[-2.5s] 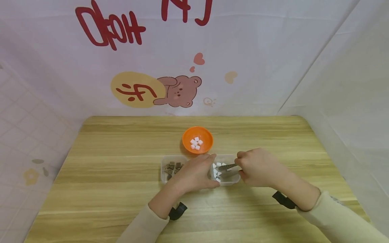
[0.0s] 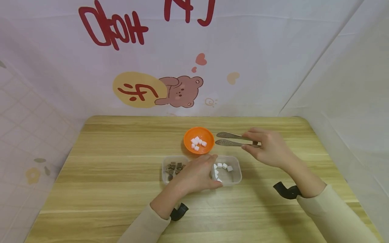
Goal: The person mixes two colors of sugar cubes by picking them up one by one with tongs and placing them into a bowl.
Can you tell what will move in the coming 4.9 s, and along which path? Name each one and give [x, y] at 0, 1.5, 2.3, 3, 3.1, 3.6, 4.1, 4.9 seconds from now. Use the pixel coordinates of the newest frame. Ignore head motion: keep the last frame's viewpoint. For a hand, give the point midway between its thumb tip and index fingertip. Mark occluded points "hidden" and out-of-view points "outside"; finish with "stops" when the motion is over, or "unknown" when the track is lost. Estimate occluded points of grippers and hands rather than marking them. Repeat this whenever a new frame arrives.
metal tongs: [236, 140] [232, 164] [230, 165] [241, 154] [241, 150] [230, 139] [231, 138] [244, 151]
white sugar cube: [220, 165] [220, 165] [219, 165] [223, 153] [223, 150] [210, 136] hidden hidden
right hand: [244, 143] [247, 167] [245, 169] [250, 157] [250, 155] [236, 142] [236, 141] [251, 155]

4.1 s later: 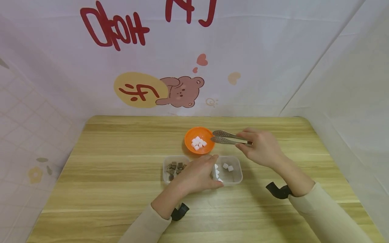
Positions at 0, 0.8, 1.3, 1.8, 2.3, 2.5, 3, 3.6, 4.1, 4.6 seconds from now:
metal tongs: [232, 138] [244, 151] [243, 162] [236, 165] [231, 167] [231, 167] [238, 162] [232, 142] [226, 139] [239, 142]
white sugar cube: [226, 166] [226, 166] [226, 166] [226, 166] [226, 166] [225, 166] [223, 161] [213, 139] hidden hidden
right hand: [237, 141] [252, 155] [253, 164] [253, 172] [248, 174] [248, 173] [247, 167] [238, 146] [231, 143] [245, 145]

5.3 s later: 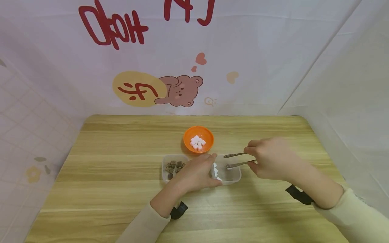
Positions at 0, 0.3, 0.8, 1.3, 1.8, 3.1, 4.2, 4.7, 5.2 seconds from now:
metal tongs: [241, 159] [235, 161] [230, 165] [229, 166] [241, 158] [236, 140] [233, 166] [227, 167] [231, 165]
white sugar cube: [229, 167] [229, 167] [229, 167] [224, 167] [222, 159] hidden hidden hidden hidden
right hand: [251, 160] [251, 163] [247, 166] [247, 165] [248, 160] [241, 143] [243, 169] stops

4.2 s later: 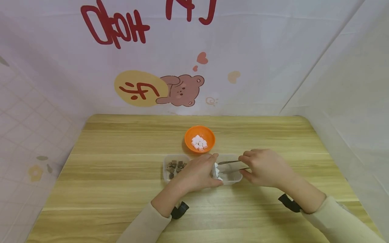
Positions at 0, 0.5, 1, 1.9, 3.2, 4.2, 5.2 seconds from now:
metal tongs: [235, 165] [229, 167] [232, 165] [233, 139] [245, 150] [229, 164] [232, 162]
white sugar cube: [217, 170] [217, 170] [218, 169] [212, 137] hidden hidden hidden
right hand: [244, 169] [242, 168] [242, 167] [238, 144] [254, 154] [243, 171] [245, 168]

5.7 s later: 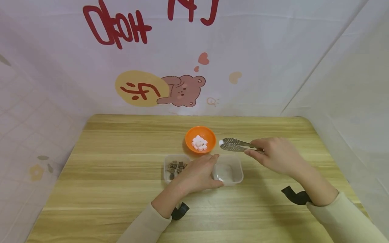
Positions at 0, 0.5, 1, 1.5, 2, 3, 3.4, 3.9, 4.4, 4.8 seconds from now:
metal tongs: [241, 146] [224, 136] [236, 143] [248, 151] [240, 163] [231, 170] [235, 168] [244, 157] [235, 140] [228, 135]
white sugar cube: [221, 142] [213, 139] [205, 137] stops
white sugar cube: [216, 177] [216, 177] [216, 177] [216, 177] [216, 177] [216, 175] [217, 171] [223, 157] [213, 139] [208, 144]
right hand: [251, 155] [233, 145] [244, 151] [255, 157] [250, 167] [244, 176] [247, 174] [255, 163] [243, 146] [237, 143]

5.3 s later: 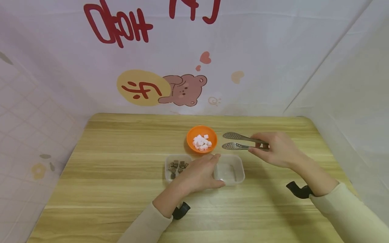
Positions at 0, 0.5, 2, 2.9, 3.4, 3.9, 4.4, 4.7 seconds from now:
metal tongs: [245, 142] [245, 161] [244, 162] [226, 137] [224, 139] [235, 141] [244, 148] [245, 147]
white sugar cube: [222, 180] [222, 180] [225, 165] [206, 139] hidden hidden hidden hidden
right hand: [251, 147] [254, 164] [254, 167] [235, 143] [234, 146] [242, 147] [251, 154] [252, 153]

